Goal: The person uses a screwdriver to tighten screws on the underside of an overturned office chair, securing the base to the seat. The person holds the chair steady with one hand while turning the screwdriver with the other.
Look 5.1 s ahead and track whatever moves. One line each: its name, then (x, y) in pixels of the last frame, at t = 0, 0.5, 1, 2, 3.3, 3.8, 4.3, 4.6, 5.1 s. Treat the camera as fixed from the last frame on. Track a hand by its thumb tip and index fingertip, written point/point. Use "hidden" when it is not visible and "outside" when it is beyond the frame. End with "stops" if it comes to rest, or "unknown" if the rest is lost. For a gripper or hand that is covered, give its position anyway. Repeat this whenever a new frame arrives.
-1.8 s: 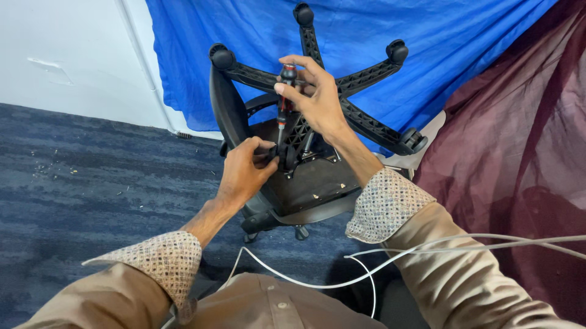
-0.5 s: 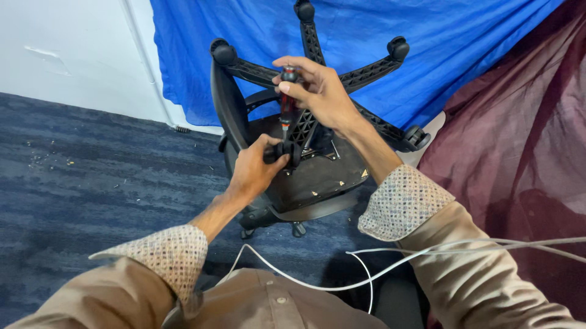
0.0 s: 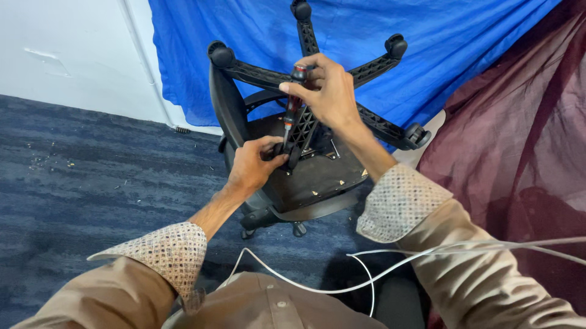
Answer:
red and black screwdriver: (293, 105) (296, 106) (297, 106) (299, 105) (298, 110) (297, 114) (305, 112) stops
left hand: (286, 157)/(283, 140) (286, 158)/(281, 142) (287, 158)/(283, 142) (288, 159)/(285, 143) (288, 152)/(288, 144) (295, 149)/(290, 144) (293, 154)/(298, 142) stops
right hand: (287, 87)/(299, 68) (286, 85)/(305, 73) (292, 85)/(302, 70) (299, 92)/(295, 68) (296, 98)/(298, 75) (295, 98)/(295, 75) (305, 96)/(303, 71) (300, 94)/(316, 81) (304, 95)/(317, 81)

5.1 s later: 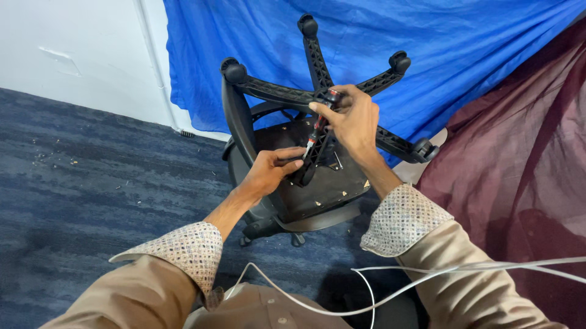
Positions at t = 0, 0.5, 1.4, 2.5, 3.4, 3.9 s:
right hand: (317, 109)/(330, 95) (316, 110)/(324, 92) (319, 105)/(314, 85) (314, 107)/(313, 83) (308, 103)/(320, 86) (306, 104)/(320, 88)

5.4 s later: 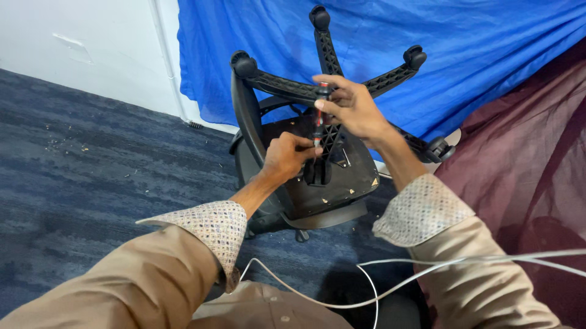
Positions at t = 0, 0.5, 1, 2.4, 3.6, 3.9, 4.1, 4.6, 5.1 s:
red and black screwdriver: (320, 121) (328, 121) (327, 120) (317, 121) (329, 120) (325, 119) (326, 120) (322, 122) (333, 118)
left hand: (321, 152)/(315, 149) (327, 128)/(325, 125) (332, 129)/(324, 129) (326, 128)/(317, 128) (334, 132)/(323, 134) (328, 131)/(330, 131) (333, 136)/(324, 130) (331, 137)/(328, 132) (340, 134)/(338, 126)
right hand: (318, 103)/(316, 79) (333, 97)/(328, 79) (318, 99)/(335, 92) (311, 108)/(321, 86) (318, 103)/(340, 84) (333, 112)/(321, 86) (324, 111)/(325, 88) (318, 113)/(312, 87) (331, 105)/(326, 82)

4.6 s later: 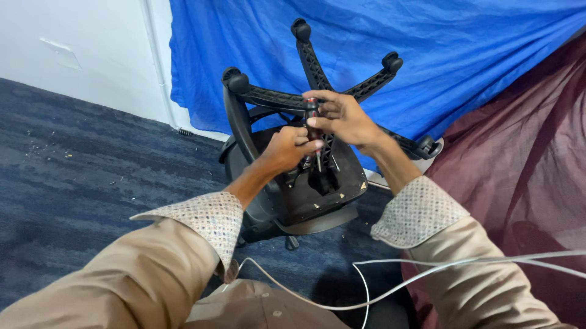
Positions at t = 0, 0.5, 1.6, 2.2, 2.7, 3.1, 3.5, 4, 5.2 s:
red and black screwdriver: (314, 130) (325, 126) (336, 134) stops
left hand: (323, 145)/(320, 140) (331, 142)/(330, 134) (340, 147)/(324, 148) (337, 148)/(327, 143) (336, 154)/(326, 147) (335, 151)/(331, 148) (338, 149)/(332, 150) (336, 147)/(319, 146) (335, 151)/(325, 145)
right hand: (310, 121)/(305, 96) (324, 114)/(318, 91) (329, 113)/(347, 100) (329, 115)/(349, 103) (329, 119)/(354, 105) (334, 123)/(334, 98) (331, 112)/(332, 95) (324, 114)/(343, 96) (331, 115)/(345, 107)

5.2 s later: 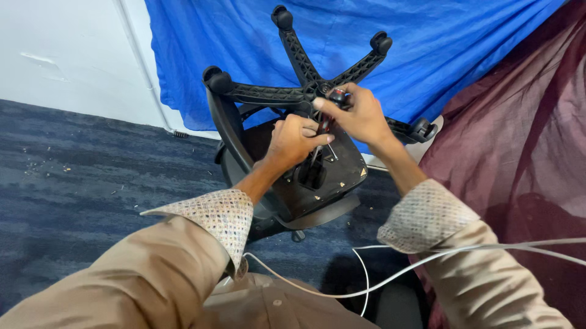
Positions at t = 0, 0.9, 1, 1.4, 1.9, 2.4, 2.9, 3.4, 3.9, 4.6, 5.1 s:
left hand: (328, 141)/(318, 136) (320, 140)/(319, 136) (322, 141)/(315, 137) (326, 139)/(323, 133) (333, 137)/(332, 138) (333, 142)/(311, 146) (330, 139)/(313, 134) (330, 144)/(318, 138) (333, 145)/(320, 138) (335, 131)/(322, 131) (339, 129)/(335, 124)
right hand: (320, 105)/(334, 96) (324, 111)/(321, 91) (321, 112)/(322, 91) (321, 107)/(317, 85) (320, 102)/(320, 86) (323, 103)/(331, 99) (320, 106)/(336, 100) (317, 110)/(342, 96) (318, 106)/(335, 100) (312, 104)/(333, 102) (312, 102)/(333, 91)

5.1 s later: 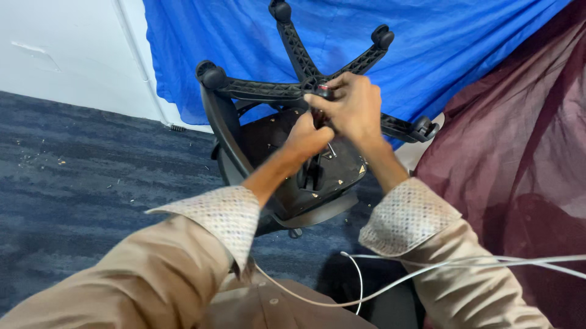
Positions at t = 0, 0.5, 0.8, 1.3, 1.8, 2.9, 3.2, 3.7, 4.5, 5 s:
red and black screwdriver: (319, 119) (303, 123) (312, 121) (315, 119) (316, 117) (332, 116) (359, 89) (351, 105) (286, 117) (253, 106)
left hand: (335, 126)/(331, 120) (320, 127)/(315, 128) (324, 123)/(311, 125) (327, 122)/(323, 126) (326, 122)/(323, 125) (320, 164)/(307, 135) (299, 167)/(298, 146) (271, 164)/(264, 143) (254, 154)/(245, 134) (255, 126)/(248, 115)
right hand: (307, 98)/(329, 87) (300, 105)/(292, 88) (297, 106)/(316, 99) (308, 104)/(329, 92) (309, 101)/(332, 89) (334, 95)/(337, 84) (374, 65)/(380, 52) (356, 81)/(364, 66) (279, 100)/(284, 82) (249, 104)/(246, 80)

